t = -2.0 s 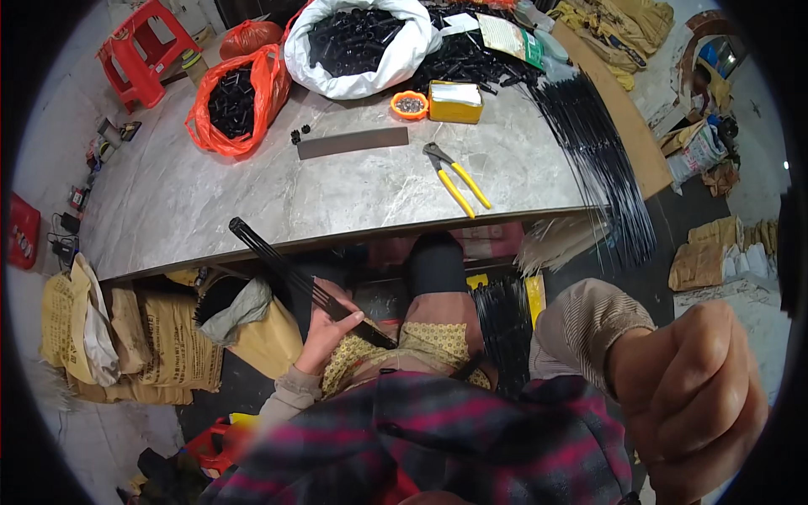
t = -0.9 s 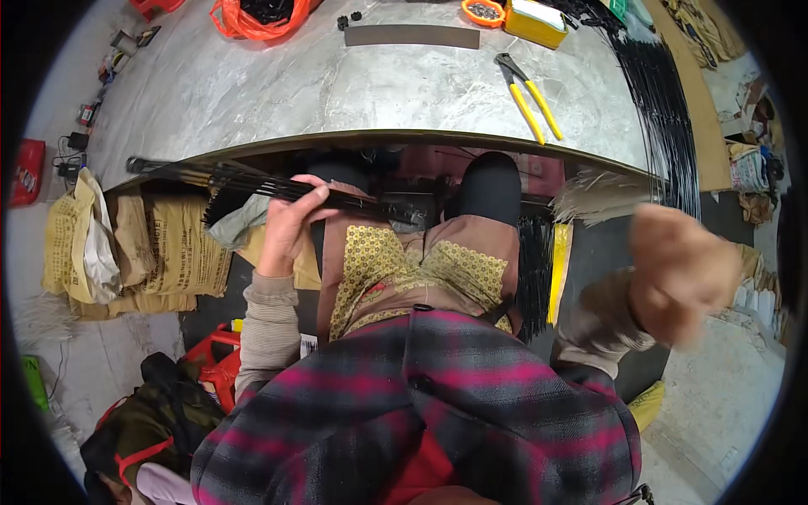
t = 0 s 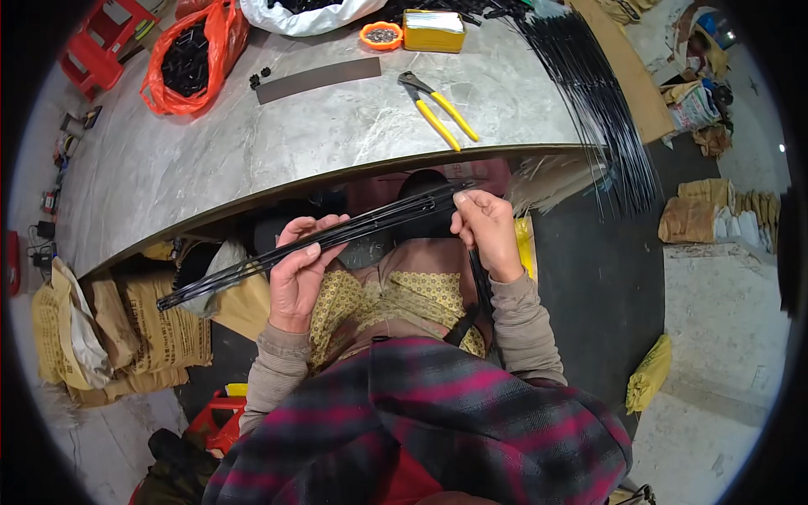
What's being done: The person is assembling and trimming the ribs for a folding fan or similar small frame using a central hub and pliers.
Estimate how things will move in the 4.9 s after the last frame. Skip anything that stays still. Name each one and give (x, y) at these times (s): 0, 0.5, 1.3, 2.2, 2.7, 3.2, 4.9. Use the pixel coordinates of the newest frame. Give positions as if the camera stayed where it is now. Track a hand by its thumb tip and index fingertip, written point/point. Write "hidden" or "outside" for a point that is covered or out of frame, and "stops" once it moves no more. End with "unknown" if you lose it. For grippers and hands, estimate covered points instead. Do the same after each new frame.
assembled black rib frame with hub: (322, 239) (436, 204) (493, 169) (499, 229) (540, 237) (599, 208) hidden
left hand: (314, 252)/(311, 215) (392, 294)/(405, 247) (448, 185)/(448, 152) (410, 175)/(424, 168) (444, 277)/(434, 164) (519, 292)/(517, 274) (456, 305)/(466, 232)
right hand: (460, 197)/(452, 205) (588, 127)/(557, 138) (553, 31)/(537, 73) (598, 72)/(567, 99) (665, 122)/(627, 139) (729, 177)/(720, 153) (451, 280)/(436, 272)

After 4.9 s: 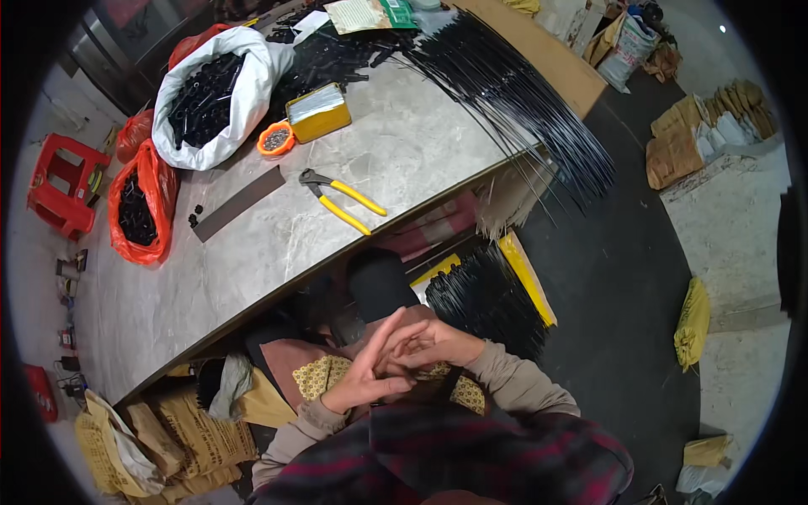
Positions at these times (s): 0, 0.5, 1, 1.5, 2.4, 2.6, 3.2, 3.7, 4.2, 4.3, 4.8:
left hand: (411, 382)/(404, 309) (402, 405)/(411, 355) (406, 406)/(418, 366) (397, 413)/(422, 386) (394, 414)/(432, 399) (391, 415)/(424, 401) (384, 416)/(393, 403) (385, 417)/(397, 404) stops
right hand: (410, 354)/(397, 348) (384, 385)/(376, 372) (387, 388)/(378, 376) (390, 380)/(383, 378) (397, 411)/(397, 403) (398, 416)/(399, 406) (399, 420)/(386, 410) (398, 421)/(394, 409) (397, 422)/(402, 407) (397, 424)/(402, 408) (398, 426)/(390, 410)

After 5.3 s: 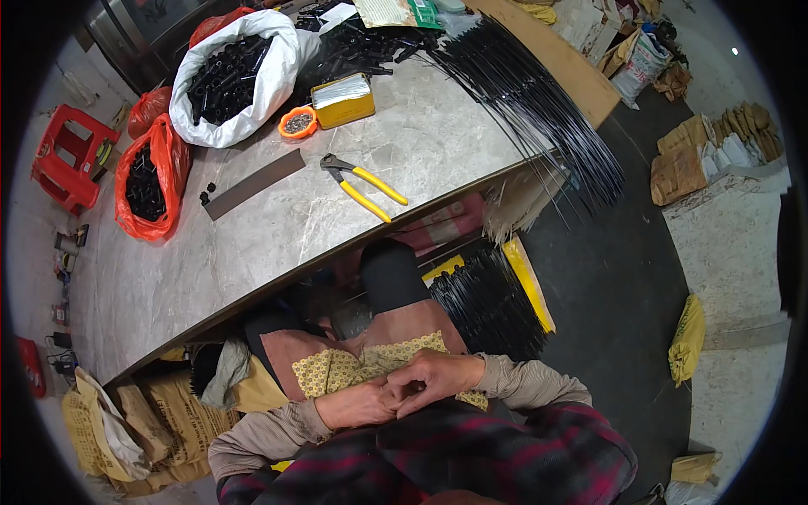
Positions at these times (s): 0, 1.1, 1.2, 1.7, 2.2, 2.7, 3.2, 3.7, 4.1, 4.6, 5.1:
left hand: (385, 411)/(397, 401) (395, 409)/(425, 399) (397, 406)/(429, 390) (400, 404)/(420, 364) (402, 404)/(421, 370) (400, 404)/(415, 367) (396, 401)/(411, 358) (400, 397)/(415, 353) stops
right hand: (404, 415)/(400, 399) (394, 387)/(389, 383) (394, 371)/(386, 376) (396, 376)/(385, 373) (389, 378)/(384, 371) (383, 382)/(380, 371) (381, 376)/(374, 363) stops

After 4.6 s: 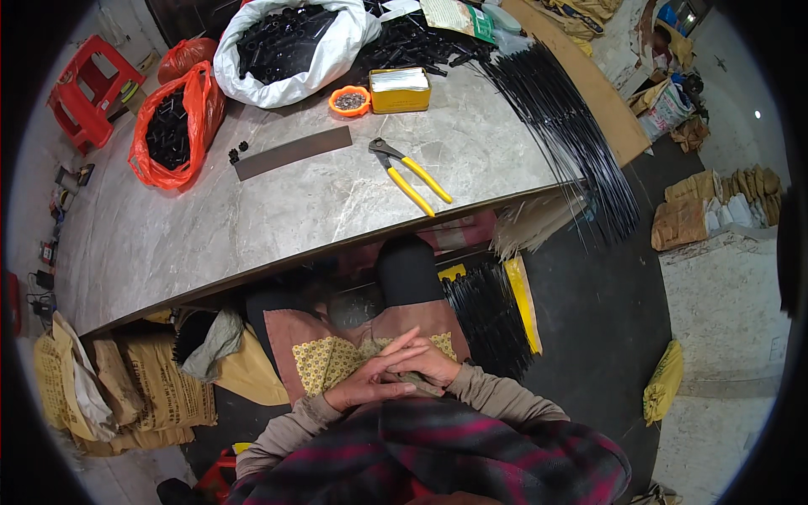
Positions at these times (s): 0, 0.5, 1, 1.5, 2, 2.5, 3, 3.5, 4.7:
left hand: (411, 389)/(429, 350) (410, 389)/(428, 349) (411, 390)/(428, 349) (411, 389)/(428, 350) (409, 389)/(426, 348) (410, 388)/(426, 348) (409, 389)/(425, 347) (385, 350)/(393, 327) (286, 316)/(286, 312)
right hand: (394, 367)/(384, 357) (393, 366)/(385, 357) (392, 366)/(384, 358) (392, 366)/(384, 359) (391, 367)/(383, 358) (392, 366)/(383, 358) (390, 363)/(382, 353) (406, 332)/(413, 331) (562, 171)/(570, 175)

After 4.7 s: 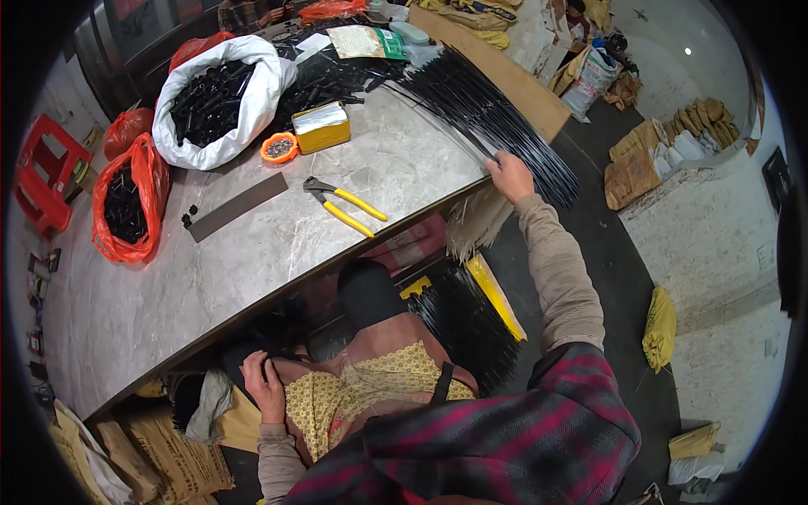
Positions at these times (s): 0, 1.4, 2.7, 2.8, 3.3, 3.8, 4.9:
bunch of loose black hinged ribs: (452, 126) (464, 122) (439, 28) (440, 14) (444, 37) (417, 25) (207, 187)
left hand: (266, 363)/(265, 358) (278, 360)/(277, 355) (279, 360)/(278, 356) (279, 360)/(277, 357) (279, 363)/(278, 360) (281, 362)/(280, 360) (308, 313)/(289, 284)
right hand: (488, 162)/(497, 164) (505, 153)/(513, 148) (441, 52)/(435, 72) (432, 53)/(426, 72) (422, 104)/(415, 120) (409, 127)/(401, 147) (317, 328)/(308, 305)

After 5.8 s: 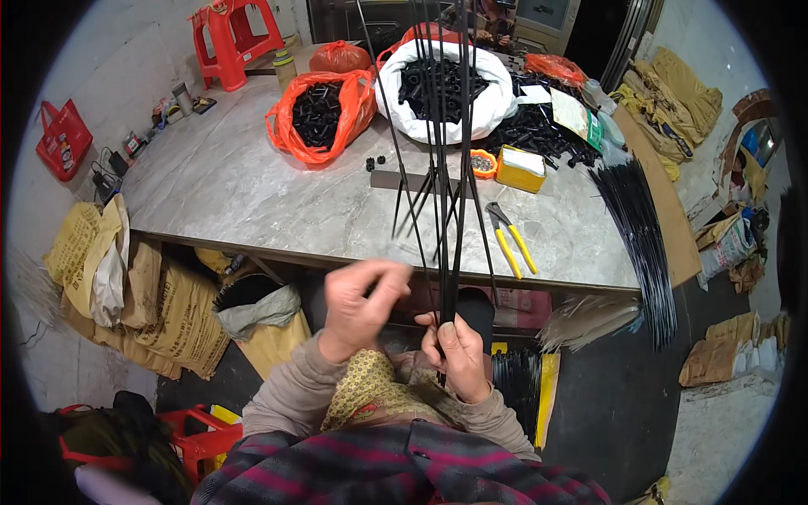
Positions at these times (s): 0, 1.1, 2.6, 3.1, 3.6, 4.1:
bunch of loose black hinged ribs: (444, 177) (374, 222) (349, 243) stops
left hand: (397, 272)/(403, 271) (333, 157)/(333, 162) (328, 165)/(322, 187) (332, 179)/(323, 192) (334, 182)/(327, 195) (332, 189)/(326, 196)
right hand: (445, 322)/(421, 317) (433, 345)/(401, 361) (414, 349)/(390, 358) (410, 350)/(396, 348) stops

